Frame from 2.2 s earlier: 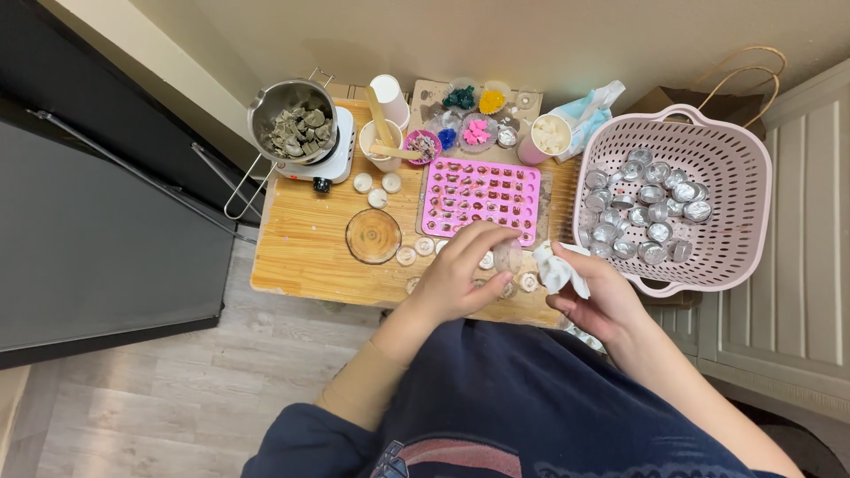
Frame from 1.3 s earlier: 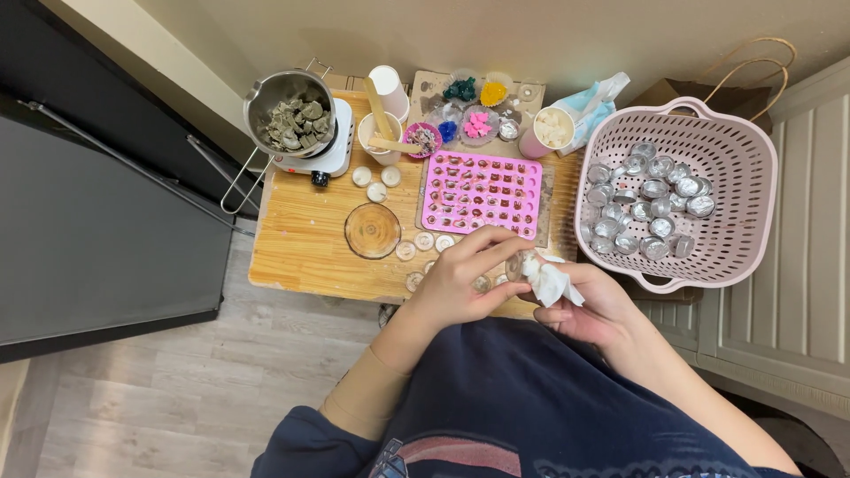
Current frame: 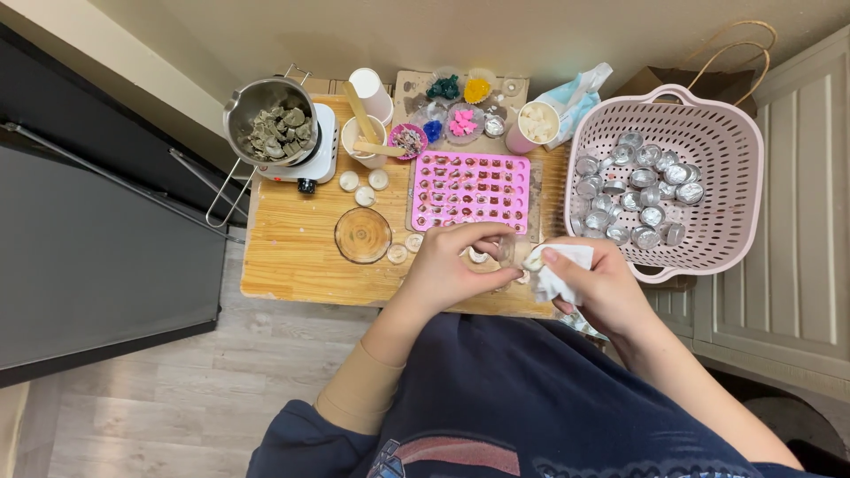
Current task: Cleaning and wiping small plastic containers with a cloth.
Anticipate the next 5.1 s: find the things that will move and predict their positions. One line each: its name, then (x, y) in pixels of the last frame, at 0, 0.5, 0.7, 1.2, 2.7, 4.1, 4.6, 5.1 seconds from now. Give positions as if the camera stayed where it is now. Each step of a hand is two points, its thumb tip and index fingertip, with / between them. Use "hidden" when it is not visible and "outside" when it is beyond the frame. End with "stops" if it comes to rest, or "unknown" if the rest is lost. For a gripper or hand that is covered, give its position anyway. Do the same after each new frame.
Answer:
white cloth: (560, 270) (572, 254) (572, 247) (565, 237) (585, 269) (584, 288) (590, 285) (561, 253)
small clear plastic cup: (515, 252) (528, 255) (532, 251) (527, 251) hidden hidden (488, 244) (488, 244)
small clear plastic cup: (523, 273) (523, 273) (523, 273) (523, 273) (523, 273) (523, 273) (539, 268) (491, 258)
left hand: (514, 275)/(510, 233) (530, 273)/(530, 238) (536, 274)/(531, 238) (537, 266)/(523, 237) (499, 269)/(504, 239) (512, 284)/(509, 253) (544, 287)/(547, 254) (502, 279)/(511, 249)
right hand: (545, 255)/(532, 269) (579, 237)/(559, 241) (585, 232)/(571, 220) (550, 247)/(549, 225) (582, 265)/(582, 252) (580, 283)/(579, 270) (588, 278)/(588, 271) (564, 248)/(555, 242)

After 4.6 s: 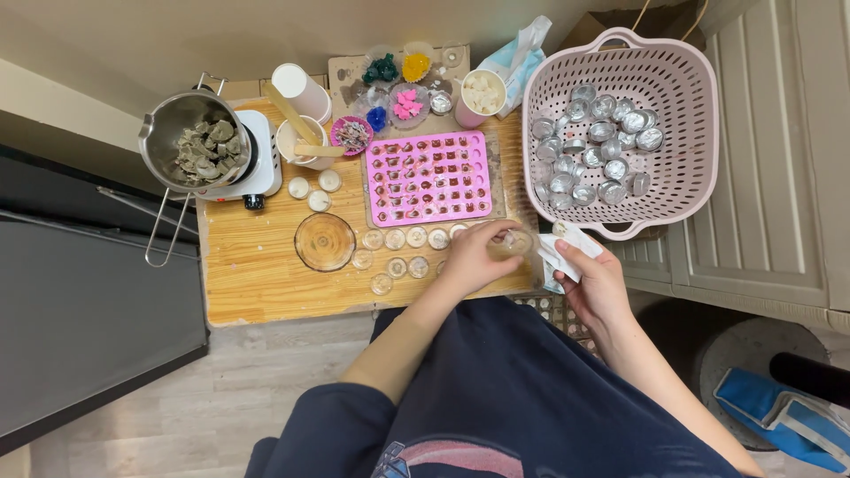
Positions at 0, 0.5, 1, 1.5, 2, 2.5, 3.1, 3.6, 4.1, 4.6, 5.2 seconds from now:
white cloth: (566, 250) (528, 225) (390, 254) (355, 248) (352, 262) (342, 268) (347, 272) (372, 278) (375, 253) (371, 250) (399, 233)
small clear plastic cup: (513, 242) (457, 244) (383, 260) hidden hidden hidden hidden hidden hidden hidden (315, 224)
left hand: (521, 260)/(518, 226) (473, 263)/(477, 231) (409, 285)/(412, 249) (360, 291)/(366, 271) (355, 268)/(355, 254) (351, 257)/(353, 245) (358, 261)/(359, 243) (367, 260)/(360, 248) (360, 238)/(350, 225) (369, 243)/(341, 220) (344, 225)/(330, 206)
right hand: (563, 243)/(562, 236) (530, 220)/(521, 215) (422, 273)/(374, 250) (389, 277)/(336, 251) (379, 286)/(333, 256) (362, 283)/(327, 260) (368, 282)/(339, 268) (356, 276)/(360, 294) (375, 247)/(366, 249) (379, 247)/(372, 251) (406, 231)/(397, 233)

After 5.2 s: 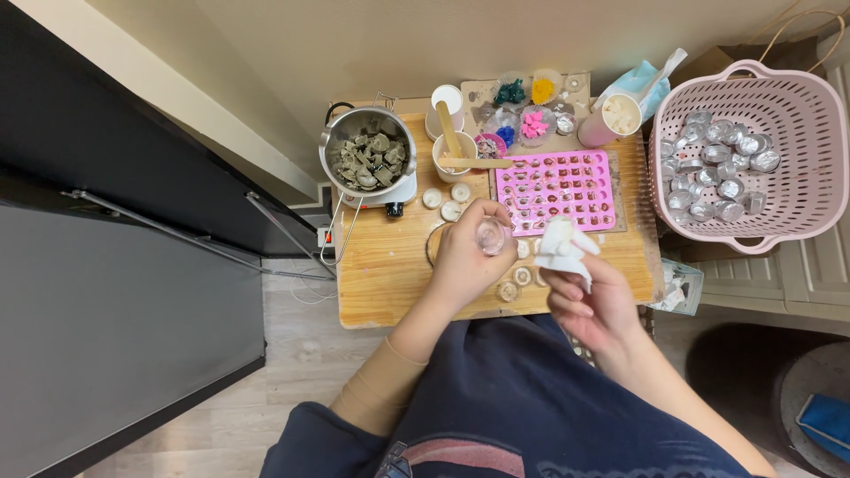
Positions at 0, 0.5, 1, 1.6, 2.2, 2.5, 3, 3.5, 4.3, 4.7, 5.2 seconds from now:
white cloth: (564, 250) (571, 236) (595, 236) (542, 292) (581, 274) (538, 303) (546, 287) (559, 282) (650, 254) (682, 272) (682, 267)
small clear plastic cup: (493, 236) (506, 267) (513, 274) (520, 285) (519, 288) (522, 287) (521, 280) (545, 265) (574, 248) (596, 245) (593, 245)
left hand: (514, 240)/(504, 221) (537, 288)/(548, 256) (537, 298)/(535, 281) (530, 326)/(525, 316) (525, 328)/(523, 308) (530, 331)/(516, 316) (539, 303)/(528, 284) (528, 281)/(521, 266) (590, 268)/(586, 229) (608, 260)/(604, 229) (600, 254)/(602, 220)
right hand: (571, 248)/(563, 250) (584, 236)/(565, 239) (586, 246)/(579, 234) (558, 294)/(528, 280) (575, 284)/(566, 280) (571, 305)/(527, 283) (539, 297)/(549, 316) (556, 271)/(558, 294) (658, 244)/(646, 251) (685, 263)/(673, 265) (684, 259)/(672, 266)

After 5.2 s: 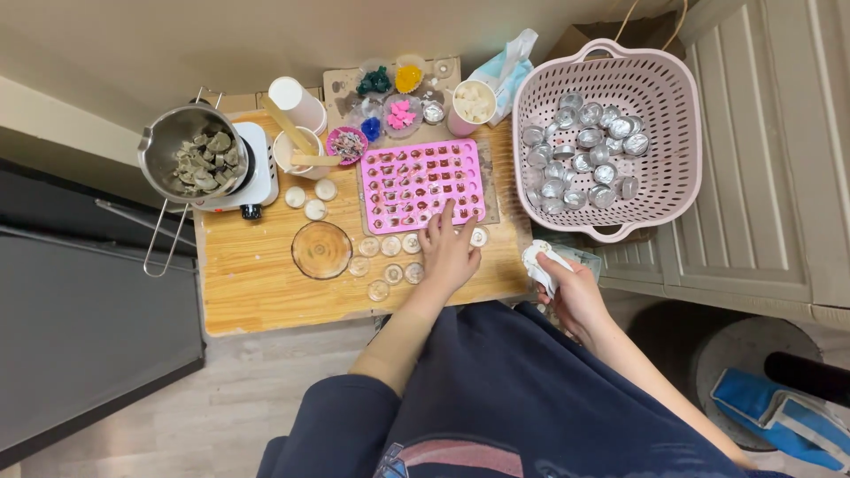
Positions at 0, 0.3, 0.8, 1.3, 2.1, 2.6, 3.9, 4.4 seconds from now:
white cloth: (542, 264) (525, 258) (509, 252) (508, 254) (477, 257) (506, 259) (505, 332) (474, 323)
small clear plastic cup: (379, 289) (379, 289) (379, 289) (388, 288) (410, 286) (453, 302) (474, 316) (470, 323)
left hand: (475, 252)/(475, 218) (449, 252)/(436, 223) (387, 303)/(360, 282) (396, 308)/(367, 291) (429, 297)/(418, 266) (474, 325)/(468, 277) (504, 333)/(497, 286) (500, 350)/(488, 336)
right hand: (542, 257)/(534, 264) (523, 251)/(514, 256) (506, 245)/(499, 249) (505, 246)/(498, 251) (472, 262)/(469, 261) (500, 266)/(493, 244) (533, 327)/(500, 310) (530, 338)/(479, 319)

